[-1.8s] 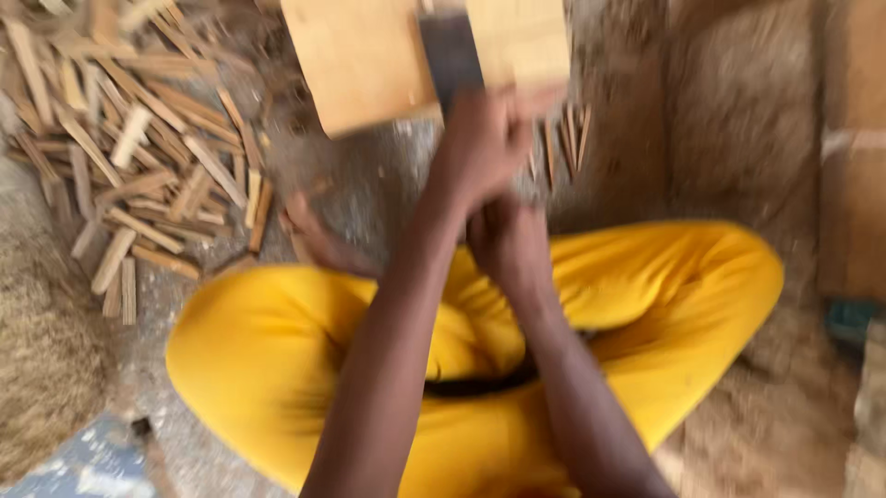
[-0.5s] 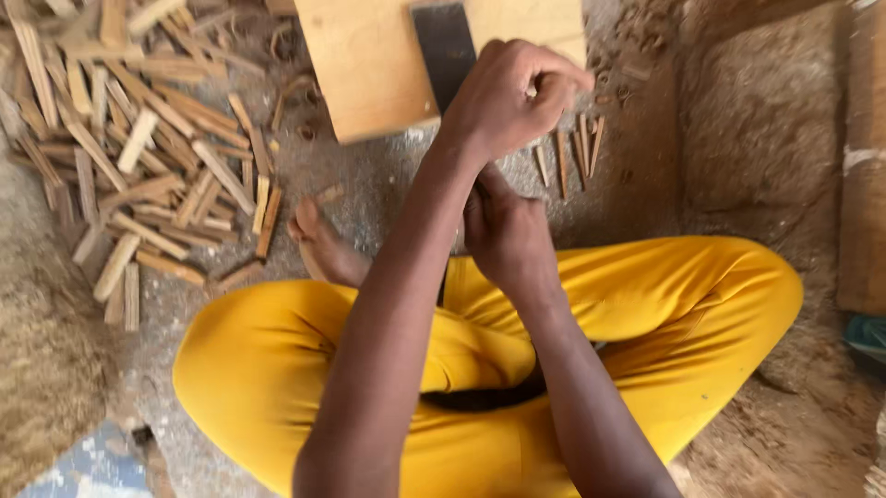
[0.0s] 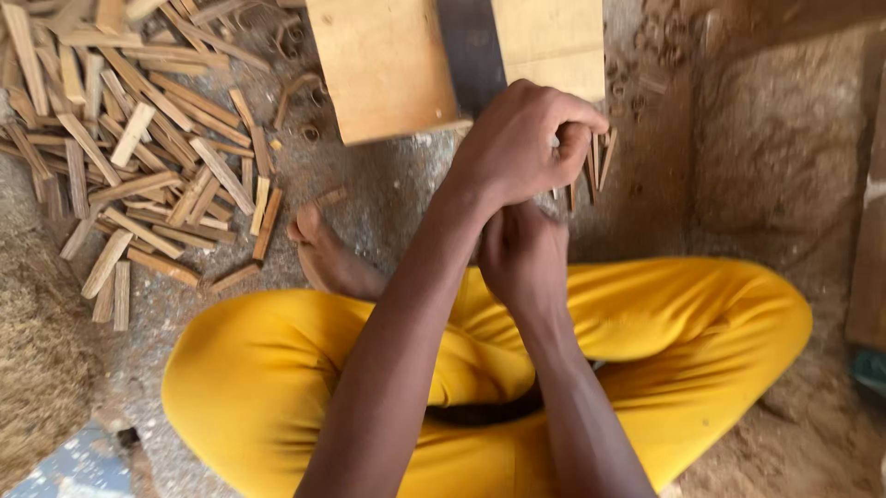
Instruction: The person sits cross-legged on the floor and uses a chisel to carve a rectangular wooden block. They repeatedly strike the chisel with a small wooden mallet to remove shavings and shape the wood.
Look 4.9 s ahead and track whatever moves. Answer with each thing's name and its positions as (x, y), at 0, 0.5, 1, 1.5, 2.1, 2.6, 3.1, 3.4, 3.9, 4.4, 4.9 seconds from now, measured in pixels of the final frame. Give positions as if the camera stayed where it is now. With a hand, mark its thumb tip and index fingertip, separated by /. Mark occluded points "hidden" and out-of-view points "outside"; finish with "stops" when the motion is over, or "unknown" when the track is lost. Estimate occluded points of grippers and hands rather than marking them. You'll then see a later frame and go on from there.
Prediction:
wide-bladed chisel: (482, 94) (476, 108) (471, 106) (485, 138) (534, 144) (537, 153) (543, 152) (538, 147) (526, 143) (529, 145) (530, 192)
small wooden stick: (457, 8) (457, 8) (457, 8) (457, 8) (457, 8) (513, 15) hidden hidden hidden hidden hidden
left hand: (569, 101)/(592, 104) (599, 81)/(604, 91) (578, 114)/(586, 133) (593, 129)/(612, 132) (524, 78)/(473, 64) (487, 50)/(482, 32) unknown
right hand: (494, 201)/(492, 189) (486, 186)/(489, 185) (497, 212)/(496, 216) (492, 212)/(500, 218) (529, 221)/(540, 185) (531, 233)/(546, 192) (528, 237)/(547, 192) (518, 237)/(540, 189) (509, 238)/(532, 187) (509, 240)/(534, 189) (507, 252)/(533, 199)

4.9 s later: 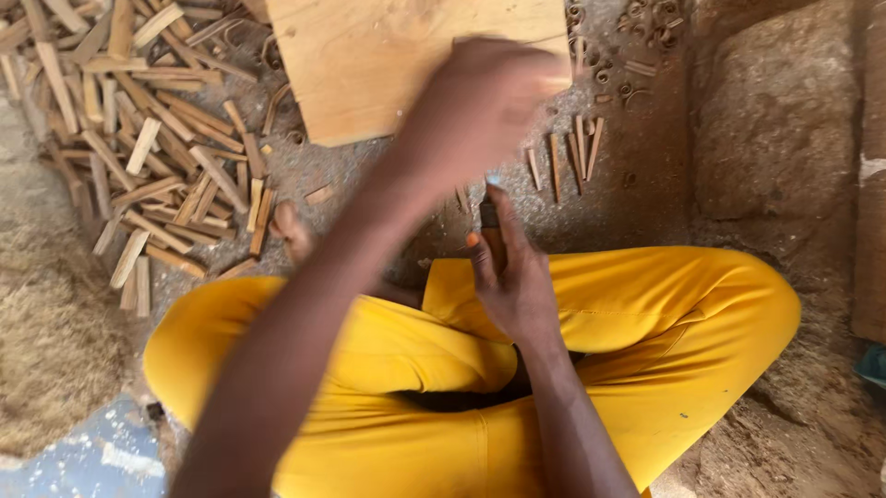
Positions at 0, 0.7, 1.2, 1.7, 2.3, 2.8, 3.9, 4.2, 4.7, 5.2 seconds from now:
wide-bladed chisel: (491, 183) (484, 145) (483, 145) (484, 142) (489, 136) (479, 133) (465, 149) (451, 153) stops
small wooden stick: hidden hidden hidden hidden (301, 28) outside (401, 18) (411, 29) hidden hidden
left hand: (523, 106)/(562, 73) (190, 128)/(202, 119) (202, 130)/(211, 123) (200, 140)/(223, 124) outside (382, 14)/(390, 0) (366, 66)/(403, 33) (387, 65)/(409, 26) stops
right hand: (472, 242)/(494, 189) (464, 234)/(491, 182) (465, 237)/(490, 182) (465, 235)/(490, 183) (470, 233)/(495, 177) (463, 228)/(488, 175) (468, 240)/(478, 194) (459, 241)/(465, 200) stops

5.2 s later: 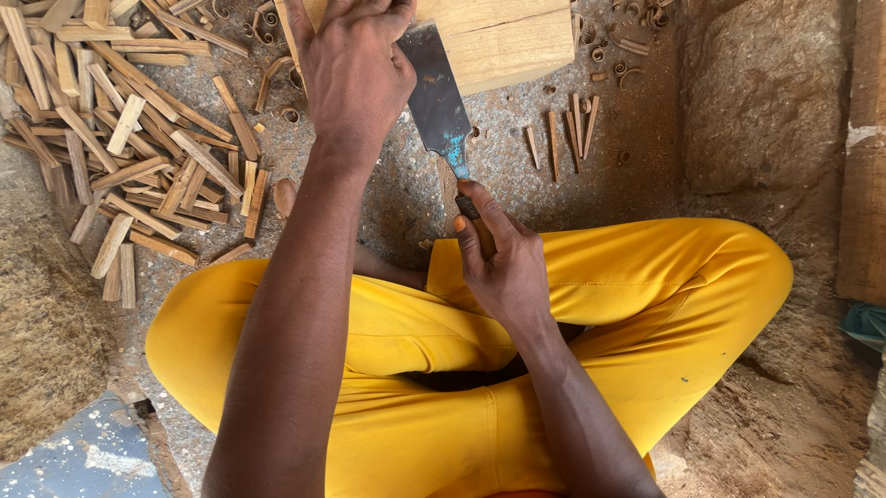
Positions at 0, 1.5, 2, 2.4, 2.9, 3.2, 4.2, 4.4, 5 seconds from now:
wide-bladed chisel: (447, 133) (440, 122) (429, 56) (519, 41) (516, 90) (501, 91) (506, 87) (504, 86) (499, 100)
small wooden stick: hidden hidden hidden (449, 1) hidden hidden outside outside (422, 1)
left hand: (382, 43)/outside (431, 67)/(427, 37) (383, 91)/(373, 17) (407, 23)/outside (456, 20)/outside (445, 18)/outside (413, 12)/(399, 20) (416, 25)/outside (407, 21)/outside
right hand: (456, 221)/(465, 180) (421, 138)/(429, 128) (436, 142)/(439, 99) (511, 128)/(529, 85) (511, 176)/(528, 142) (500, 176)/(516, 138) (495, 176)/(514, 136) (493, 175)/(513, 133) (497, 186)/(509, 147)

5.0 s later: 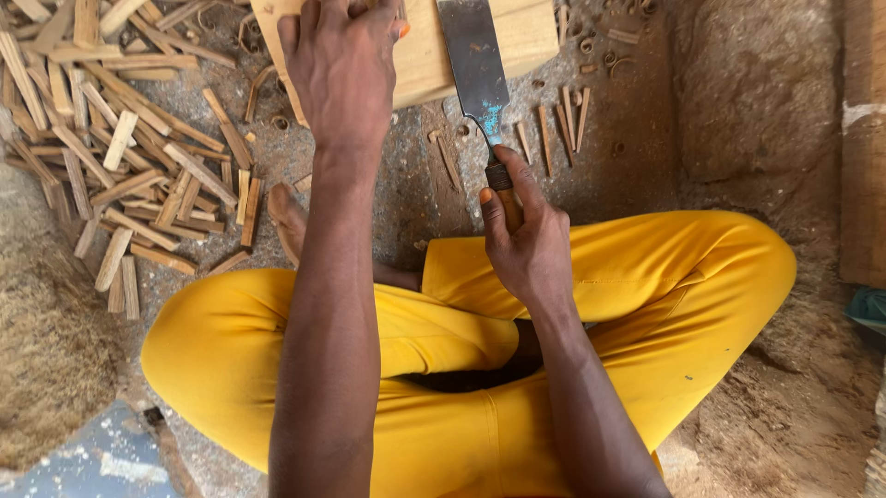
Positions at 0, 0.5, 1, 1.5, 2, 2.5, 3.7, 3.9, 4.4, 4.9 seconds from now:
wide-bladed chisel: (485, 105) (448, 133) (430, 120) (422, 83) (431, 47) (484, 112) (476, 107) stops
small wooden stick: (401, 11) hidden hidden hidden hidden hidden (379, 29) (380, 26) (382, 16) hidden
left hand: (389, 31)/outside (371, 37)/outside (369, 54)/outside (386, 79)/(401, 20) (386, 45)/outside unknown
right hand: (487, 191)/(497, 151) (462, 224)/(470, 176) (444, 213)/(450, 162) (426, 178)/(434, 123) (438, 136)/(453, 87) (485, 198)/(499, 160) (472, 190)/(488, 150) stops

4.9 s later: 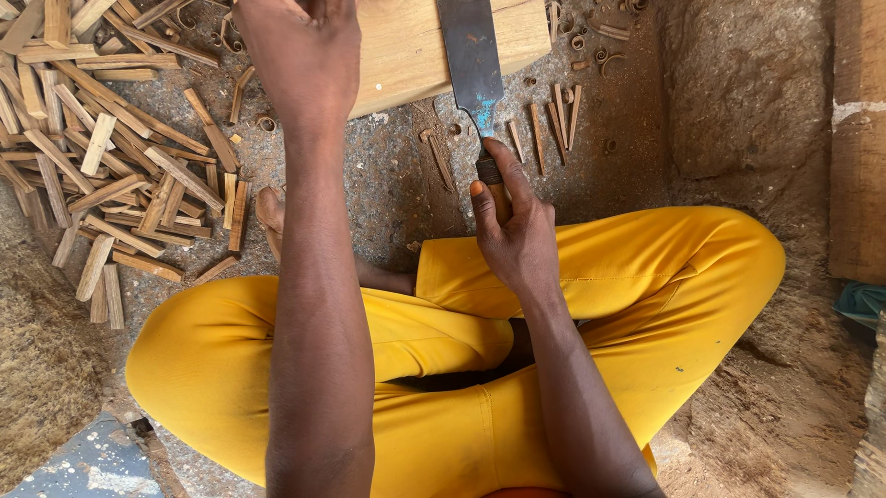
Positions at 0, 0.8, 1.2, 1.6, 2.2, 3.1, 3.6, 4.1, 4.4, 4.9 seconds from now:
wide-bladed chisel: (478, 97) (478, 98) (478, 113) (449, 127) stops
left hand: outside (382, 31)/(384, 11) (376, 23)/(384, 8) (348, 50)/outside (365, 44)/(373, 14) (367, 29)/(372, 9) (359, 29)/(373, 27) (345, 34)/(366, 24) (345, 48)/(364, 23) (368, 36)/(371, 32)
right hand: (474, 183)/(490, 143) (474, 185)/(490, 141) (473, 207)/(491, 156) (460, 218)/(470, 170) stops

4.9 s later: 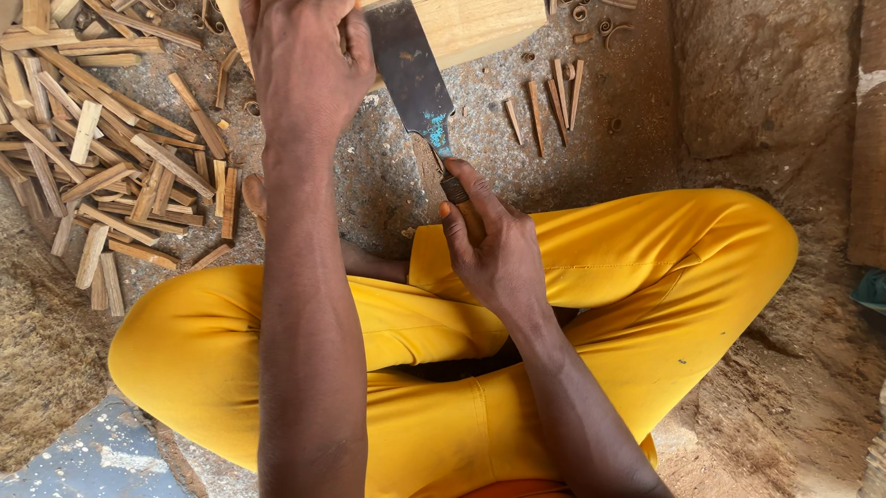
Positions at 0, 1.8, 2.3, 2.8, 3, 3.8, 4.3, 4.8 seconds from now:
wide-bladed chisel: (429, 113) (431, 117) (424, 117) (422, 117) (422, 114) (437, 108) (402, 90) (374, 45)
right hand: (444, 208)/(453, 160) (447, 211)/(455, 162) (441, 209)/(448, 161) (439, 210)/(447, 161) (440, 208)/(448, 162) (465, 191)/(471, 153) (446, 194)/(449, 159) (381, 107)/(379, 53)

